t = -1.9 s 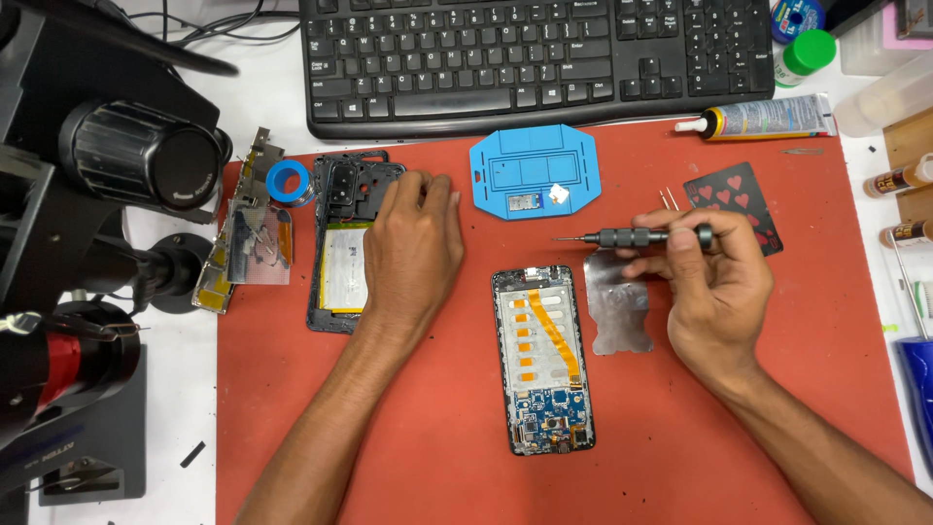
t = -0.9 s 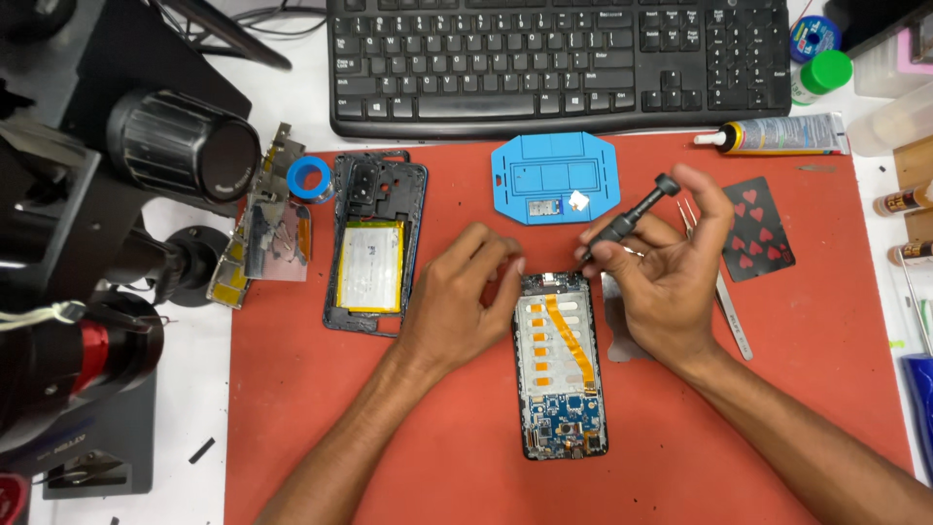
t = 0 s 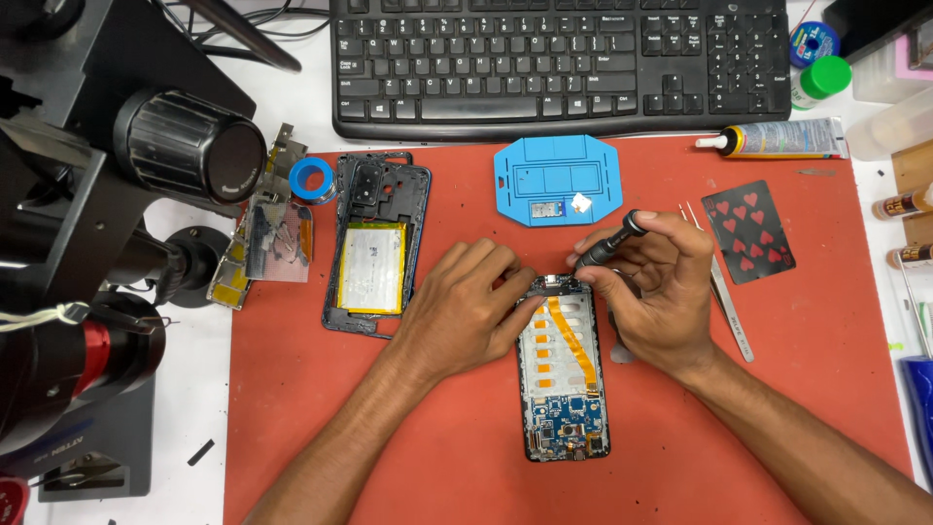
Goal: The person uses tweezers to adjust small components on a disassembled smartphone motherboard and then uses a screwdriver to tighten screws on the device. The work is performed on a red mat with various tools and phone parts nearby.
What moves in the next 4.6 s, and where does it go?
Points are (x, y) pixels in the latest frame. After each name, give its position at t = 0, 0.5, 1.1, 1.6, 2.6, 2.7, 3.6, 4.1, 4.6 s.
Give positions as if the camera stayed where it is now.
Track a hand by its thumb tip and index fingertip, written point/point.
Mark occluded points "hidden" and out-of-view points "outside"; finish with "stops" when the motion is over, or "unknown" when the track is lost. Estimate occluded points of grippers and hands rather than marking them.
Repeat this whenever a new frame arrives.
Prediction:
black precision screwdriver: (602, 251) (592, 263) (586, 272) (584, 262) (588, 258) (588, 258) (578, 268) (594, 258) (579, 265)
left hand: (538, 294)/(529, 279) (538, 296)/(529, 279) (535, 296)/(527, 279) (537, 295)/(528, 278) (546, 300)/(530, 277) (545, 297)/(532, 276) (515, 275)/(523, 264) (513, 261)/(510, 235) (410, 211)/(482, 239)
right hand: (585, 270)/(641, 215) (570, 279)/(627, 242) (565, 286)/(616, 256) (579, 274)/(605, 241) (576, 281)/(610, 238) (578, 281)/(612, 237) (576, 275)/(595, 249) (576, 282)/(626, 234) (583, 274)/(598, 242)

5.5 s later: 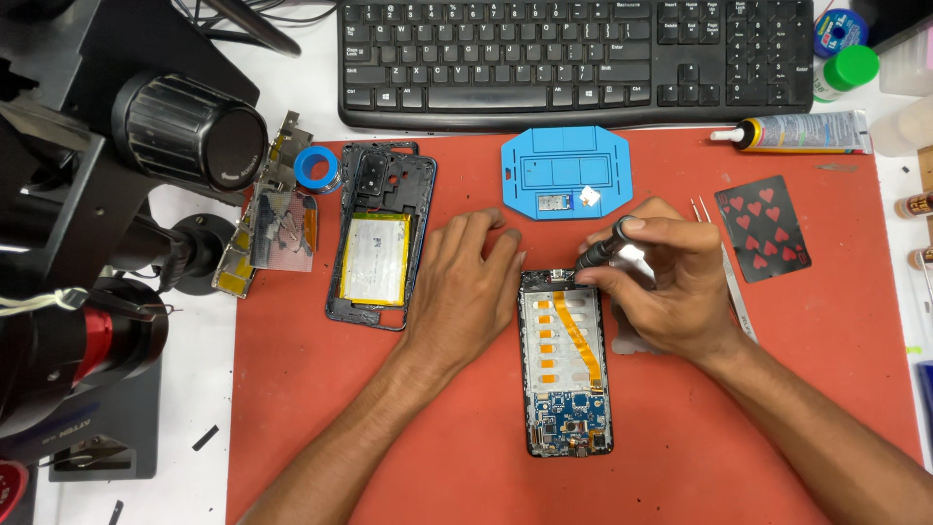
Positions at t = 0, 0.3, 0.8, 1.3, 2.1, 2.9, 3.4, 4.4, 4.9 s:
black precision screwdriver: (596, 254) (589, 261) (601, 263) (590, 263) (590, 265) (595, 268) (599, 264) (621, 237) (614, 241)
left hand: (514, 255)/(512, 242) (516, 253)/(509, 227) (515, 262)/(511, 215) (515, 263)/(503, 208) stops
right hand: (583, 276)/(631, 229) (589, 270)/(609, 241) (582, 282)/(637, 243) (585, 273)/(604, 243) (584, 274)/(604, 245) (578, 289)/(615, 252) (589, 275)/(623, 250) (619, 250)/(666, 199) (613, 251)/(651, 203)

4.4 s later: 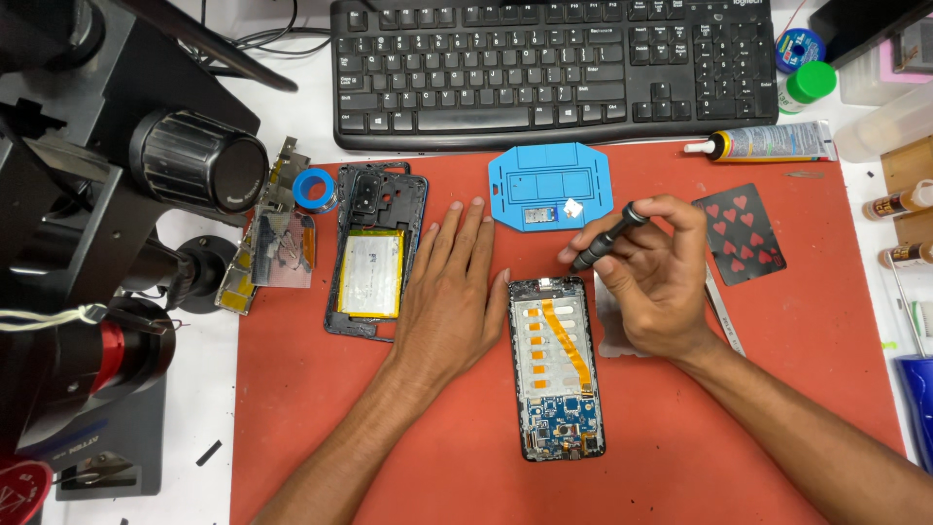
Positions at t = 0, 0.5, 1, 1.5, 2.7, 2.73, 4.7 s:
black precision screwdriver: (601, 245) (595, 249) (581, 261) (585, 268) (606, 229) (607, 228) (628, 199)
right hand: (600, 257)/(640, 208) (595, 259)/(627, 212) (566, 288)/(603, 240) (572, 292)/(614, 241) (594, 251)/(651, 192) (596, 248)/(655, 192) (618, 199)/(646, 199)

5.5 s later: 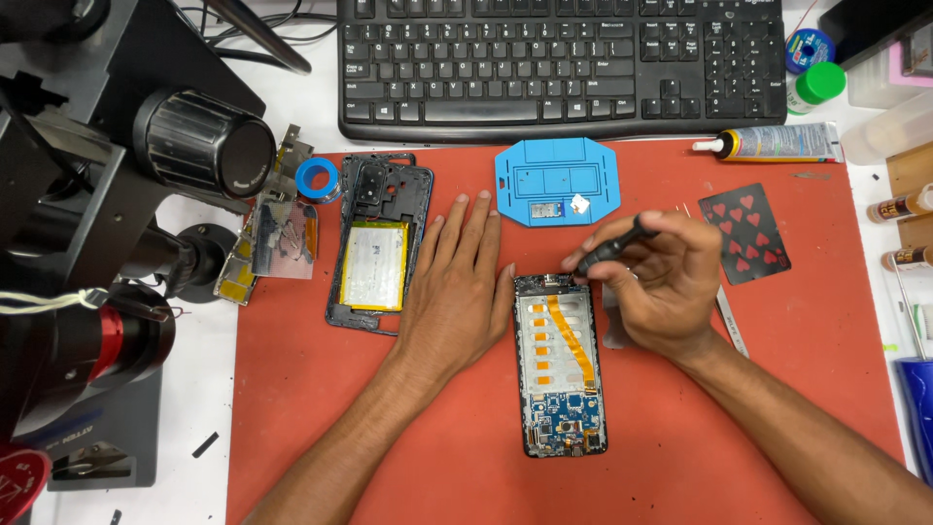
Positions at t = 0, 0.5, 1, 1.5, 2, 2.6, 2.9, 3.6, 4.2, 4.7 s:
black precision screwdriver: (608, 251) (596, 259) (587, 270) (585, 279) (586, 275) (586, 276) (588, 271) (586, 278) (582, 280) (589, 271)
right hand: (596, 263)/(652, 207) (578, 280)/(619, 231) (576, 286)/(602, 249) (573, 293)/(605, 264) (577, 294)/(601, 261) (577, 294)/(609, 261) (583, 286)/(603, 256) (578, 290)/(605, 266) (576, 306)/(602, 268) (584, 285)/(611, 251)

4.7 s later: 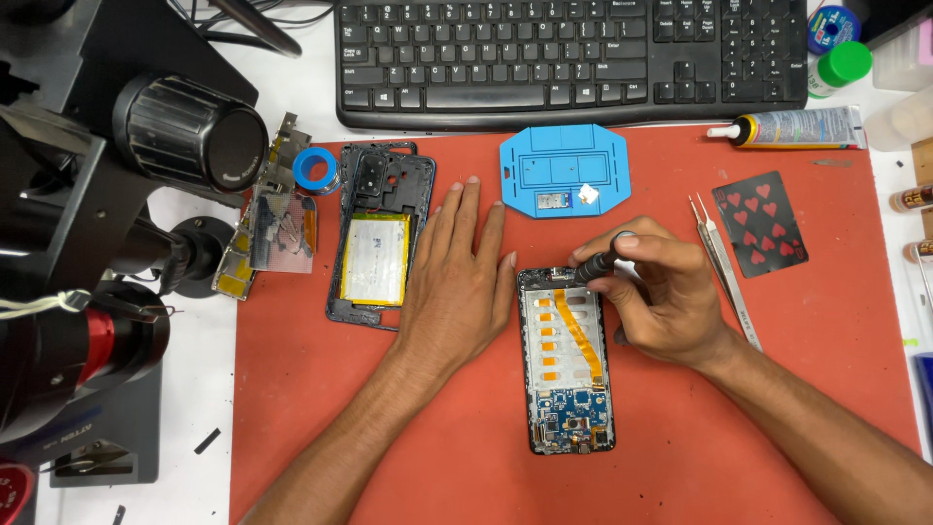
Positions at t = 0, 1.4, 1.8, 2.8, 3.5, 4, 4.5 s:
right hand: (592, 279)/(622, 244) (592, 278)/(610, 257) (581, 316)/(627, 253) (587, 293)/(618, 251) (592, 275)/(610, 254) (589, 296)/(627, 253) (587, 284)/(619, 255)

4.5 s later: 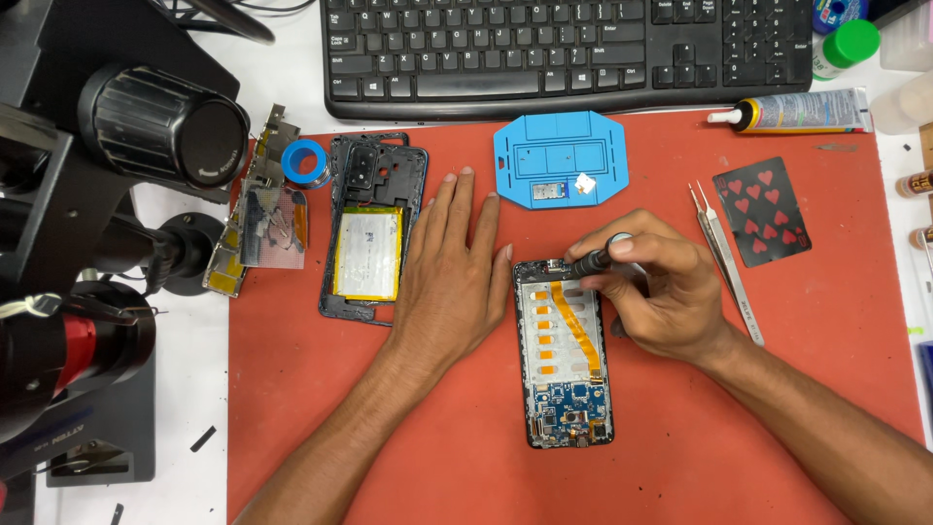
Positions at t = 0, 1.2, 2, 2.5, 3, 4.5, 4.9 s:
black precision screwdriver: (593, 262) (610, 234) (607, 239) (608, 242) (599, 256) (604, 256) (607, 238)
right hand: (584, 276)/(616, 247) (609, 250)/(646, 189) (607, 254)/(638, 211) (611, 260)/(640, 220) (609, 268)/(633, 235) (612, 266)/(636, 239) (616, 249)/(641, 206)

